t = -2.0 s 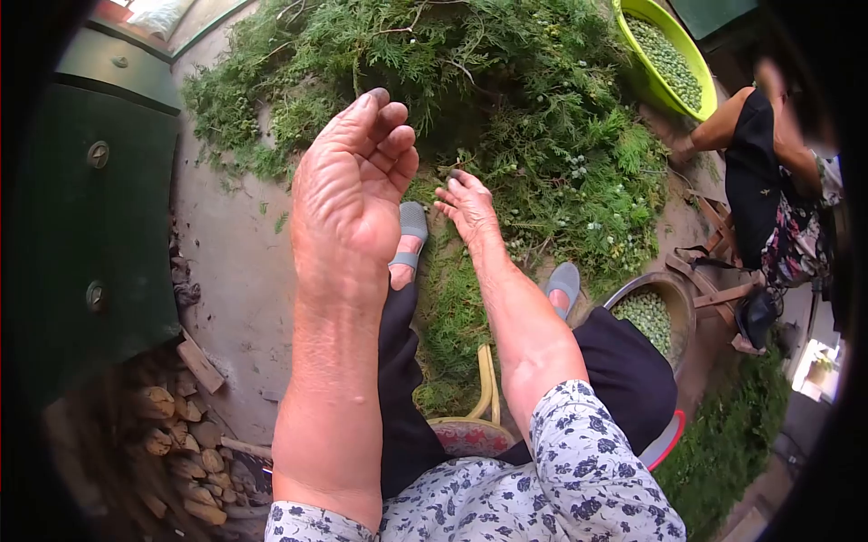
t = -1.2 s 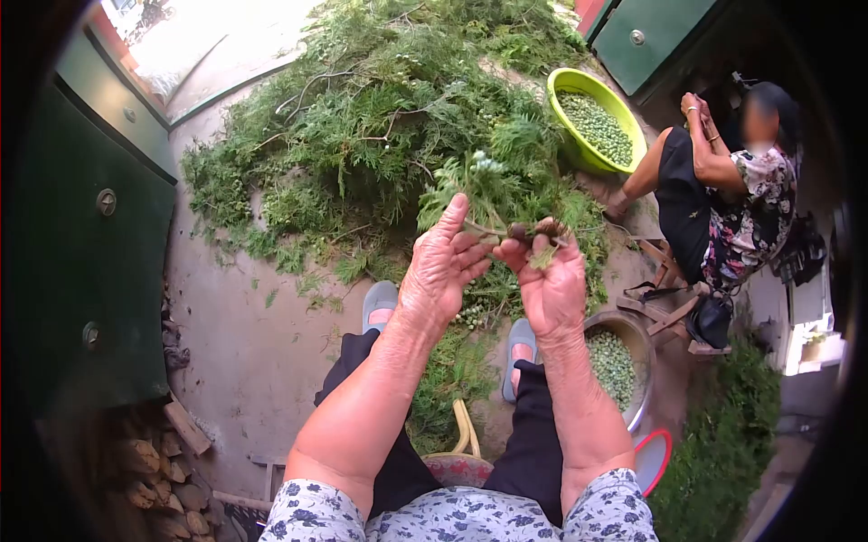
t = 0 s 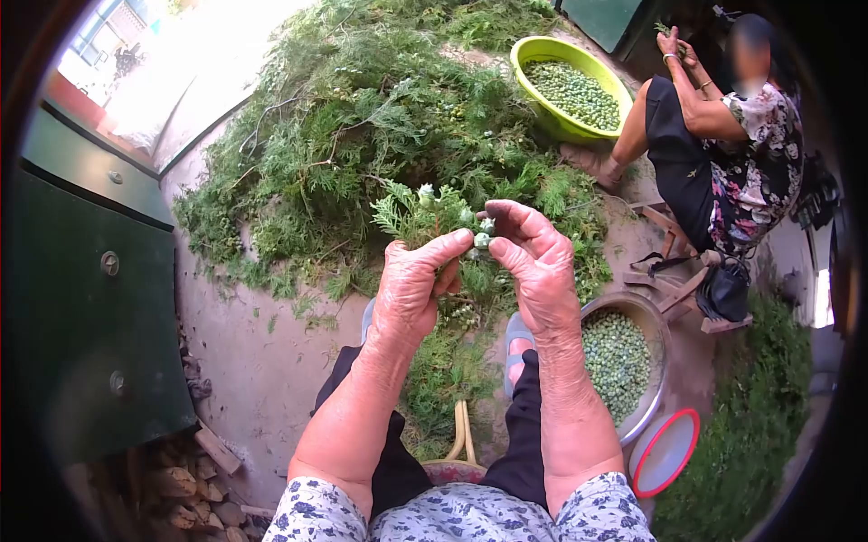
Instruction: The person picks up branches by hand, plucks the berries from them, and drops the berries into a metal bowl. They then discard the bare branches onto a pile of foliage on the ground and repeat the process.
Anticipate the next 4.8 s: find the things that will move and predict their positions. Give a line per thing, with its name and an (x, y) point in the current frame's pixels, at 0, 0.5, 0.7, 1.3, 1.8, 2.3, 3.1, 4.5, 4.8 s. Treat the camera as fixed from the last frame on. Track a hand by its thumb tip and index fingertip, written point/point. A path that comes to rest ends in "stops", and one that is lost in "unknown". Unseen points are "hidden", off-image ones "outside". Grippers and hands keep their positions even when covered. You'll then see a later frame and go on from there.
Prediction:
leafy cypress sprig: (426, 224) (412, 226) (411, 225) (405, 228) (417, 231) (403, 231) stops
handful of green berries: hidden hidden hidden (515, 218) (506, 231) (496, 245) (481, 246) (478, 253) (504, 234)
left hand: (466, 237)/(460, 245) (456, 241)/(448, 250) (455, 242)/(447, 244) (455, 250)/(446, 239) (463, 254)/(459, 241) (436, 233)/(437, 242) (422, 227)/(422, 240) (434, 237)/(436, 252) (445, 237)/(440, 251)
right hand: (492, 239)/(494, 205) (495, 229)/(480, 211) (481, 240)/(471, 217) (527, 206)/(523, 203) (481, 232)/(468, 238) (467, 251)/(469, 226) (464, 252)/(466, 233) (451, 250)/(455, 243) (512, 213)/(502, 211)

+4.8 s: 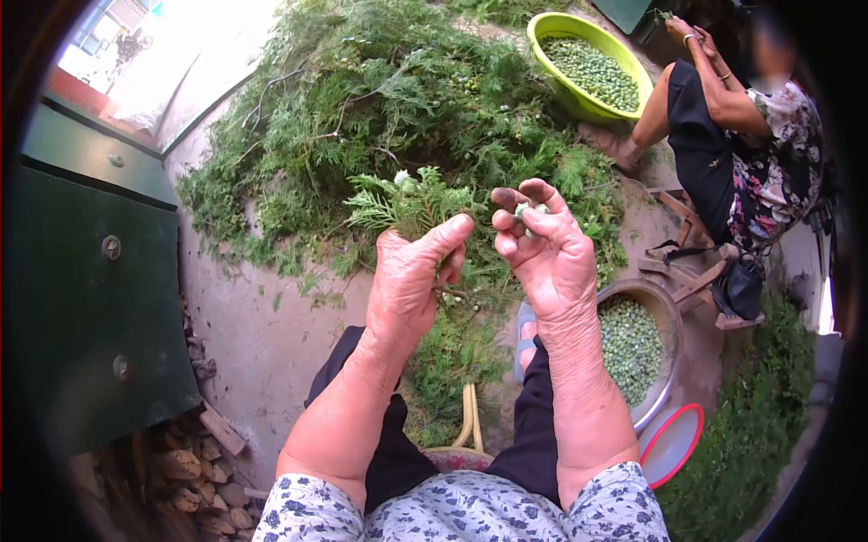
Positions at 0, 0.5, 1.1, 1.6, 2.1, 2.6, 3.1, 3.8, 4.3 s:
leafy cypress sprig: (412, 210) (436, 213) (418, 213) (429, 213) (448, 226) (467, 226) (452, 234) (399, 227) (379, 234)
handful of green berries: (529, 214) (538, 219) (524, 223) (531, 224) (538, 225) (535, 221) (514, 269) (637, 271) hidden
left hand: (464, 216)/(457, 231) (478, 226)/(480, 224) (473, 231)/(470, 222) (482, 248)/(480, 231) (503, 272)/(496, 240) (503, 272)/(493, 240) (469, 233)/(469, 228) (354, 188)/(376, 192) (334, 206)/(347, 198)
right hand: (539, 192)/(528, 188) (520, 199)/(510, 194) (497, 213)/(491, 208) (494, 219)/(486, 226) (551, 190)/(531, 186) (503, 212)/(502, 204) (492, 222)/(485, 227) (636, 251)/(638, 236) (678, 344)/(675, 340)

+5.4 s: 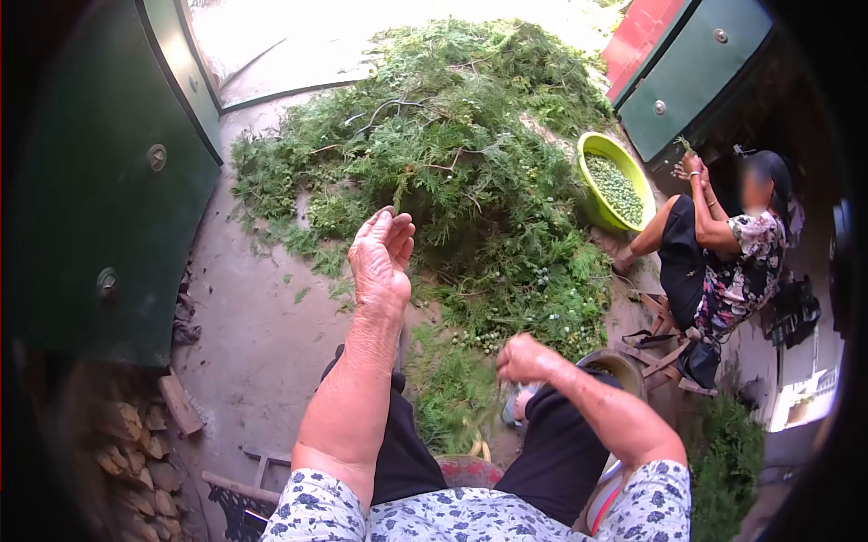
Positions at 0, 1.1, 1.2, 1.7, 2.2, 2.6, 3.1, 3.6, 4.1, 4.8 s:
cypress branch with berry clusters: hidden hidden hidden hidden (523, 277) (572, 235) (552, 230) (549, 248) (560, 249) (559, 277)
left hand: (385, 213)/(388, 211) (414, 203)/(420, 202) (422, 204)/(429, 203) (442, 209)/(448, 206) (462, 221)/(467, 221) (480, 247)/(473, 232) (546, 264)/(538, 264) (570, 274)/(570, 287) (564, 291)/(563, 293) (559, 279)/(559, 277)
right hand: (502, 361)/(507, 360) (487, 331)/(482, 329) (474, 315)/(469, 315) (478, 299)/(470, 300) (504, 316)/(495, 320) (559, 266)/(549, 270) (568, 268)/(558, 275) (577, 271)/(570, 284) (582, 262)/(576, 275) (592, 251)/(574, 257)

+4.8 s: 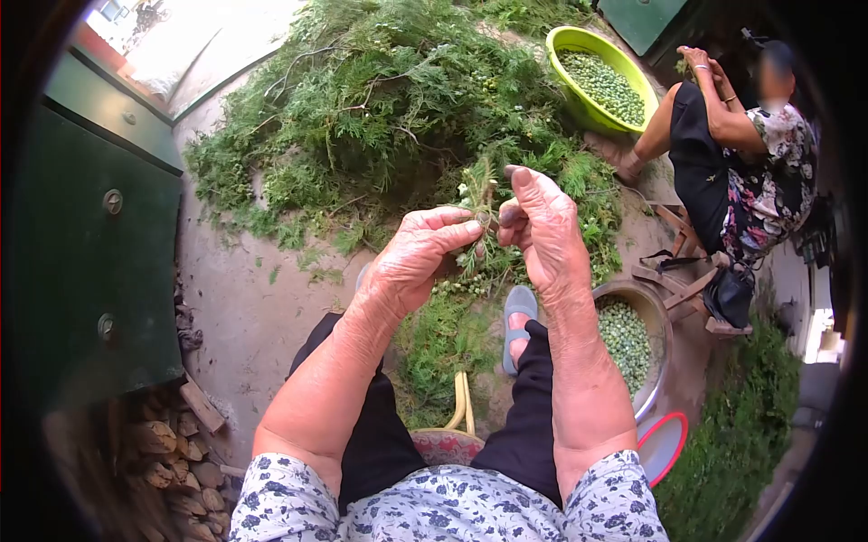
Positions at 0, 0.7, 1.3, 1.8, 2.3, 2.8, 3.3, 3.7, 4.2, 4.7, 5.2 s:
cypress branch with berry clusters: (479, 217) (492, 210) (505, 185) (498, 190) (501, 198) (502, 193) (508, 199) (509, 195) (509, 195) (513, 190) (482, 185)
left hand: (476, 221)/(480, 217) (457, 198)/(464, 212) (486, 203)/(475, 196) (454, 183)/(461, 182) (458, 193)/(460, 199) (494, 218)/(496, 223) (492, 219)/(495, 220) (489, 218)/(494, 214) (494, 218)/(497, 212) (498, 220)/(500, 220) (445, 194)/(445, 183)
right hand: (523, 170)/(506, 181) (495, 201)/(492, 194) (492, 193)/(507, 177) (492, 189)/(500, 175) (529, 166)/(506, 161) (540, 165)/(522, 159) (551, 170)/(537, 166) (552, 168)/(549, 185) (566, 167)/(559, 189) (558, 160)/(540, 155) (533, 153)/(508, 177)

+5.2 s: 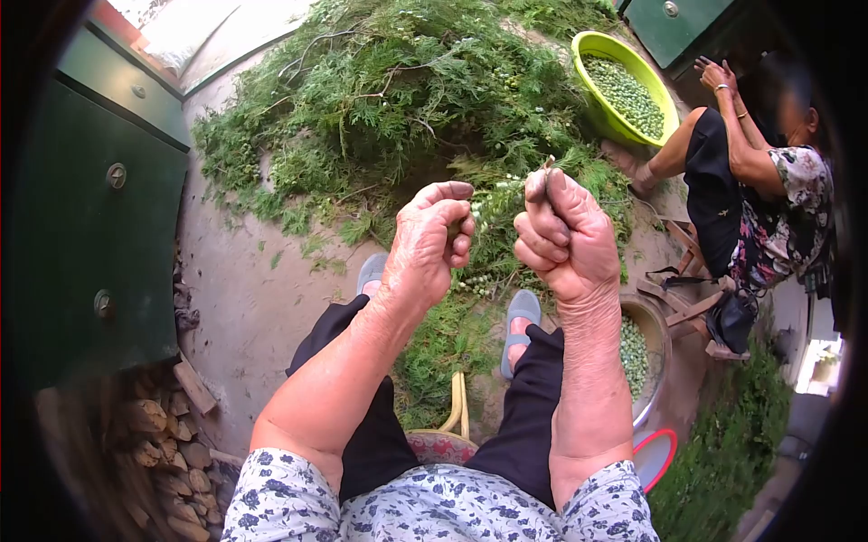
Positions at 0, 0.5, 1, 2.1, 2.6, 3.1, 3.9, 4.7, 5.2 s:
cypress branch with berry clusters: (510, 198) (478, 235) (477, 204) (531, 162) (568, 174) (561, 170) (559, 194) (509, 236) (516, 233)
left hand: (466, 200)/(466, 187) (507, 243)/(519, 210) (477, 211)/(477, 194) (505, 214)/(505, 232) (502, 213)/(503, 234) (494, 209)/(505, 224) (635, 341)/(639, 293) (520, 227)/(508, 200) (526, 264)/(529, 248)
right hand: (567, 170)/(538, 193) (519, 235)/(515, 268) (537, 192)/(517, 184) (529, 172)/(523, 181) (580, 162)/(575, 178) (592, 164)/(587, 165) (578, 185)/(566, 182) (515, 246)/(510, 251) (529, 235)/(534, 224)

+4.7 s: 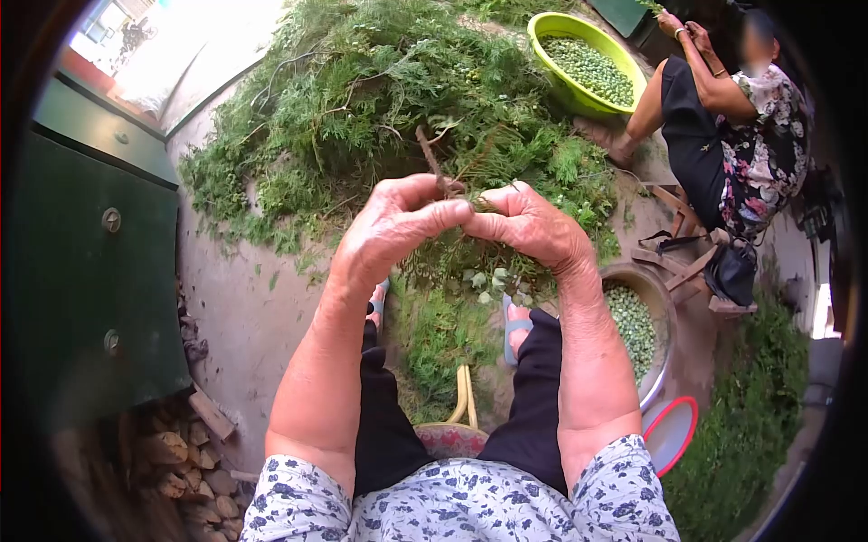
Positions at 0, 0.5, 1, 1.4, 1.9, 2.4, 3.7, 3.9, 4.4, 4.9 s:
cypress branch with berry clusters: (461, 210) (472, 208) (411, 170) (414, 168) (402, 165) (398, 169) (382, 175) (377, 175) (382, 170) (414, 156)
handful of green berries: hidden hidden hidden hidden hidden (485, 194) (464, 201) (460, 202) (553, 218) (618, 232)
left hand: (464, 198)/(457, 178) (485, 236)/(489, 222) (444, 185)/(437, 177) (453, 186)/(445, 178) (452, 186)/(437, 177) (439, 184)/(425, 178) (416, 169)/(414, 167) (407, 163)/(416, 160) (410, 162)/(425, 154) (439, 184)/(449, 176)
right hand: (467, 218)/(469, 226) (482, 207)/(488, 197) (476, 195)/(477, 175) (481, 186)/(478, 180) (472, 184)/(472, 184) (452, 197)/(459, 184) (443, 197)/(439, 191) (466, 180)/(459, 175) (442, 199)/(441, 192) (619, 221)/(618, 212)

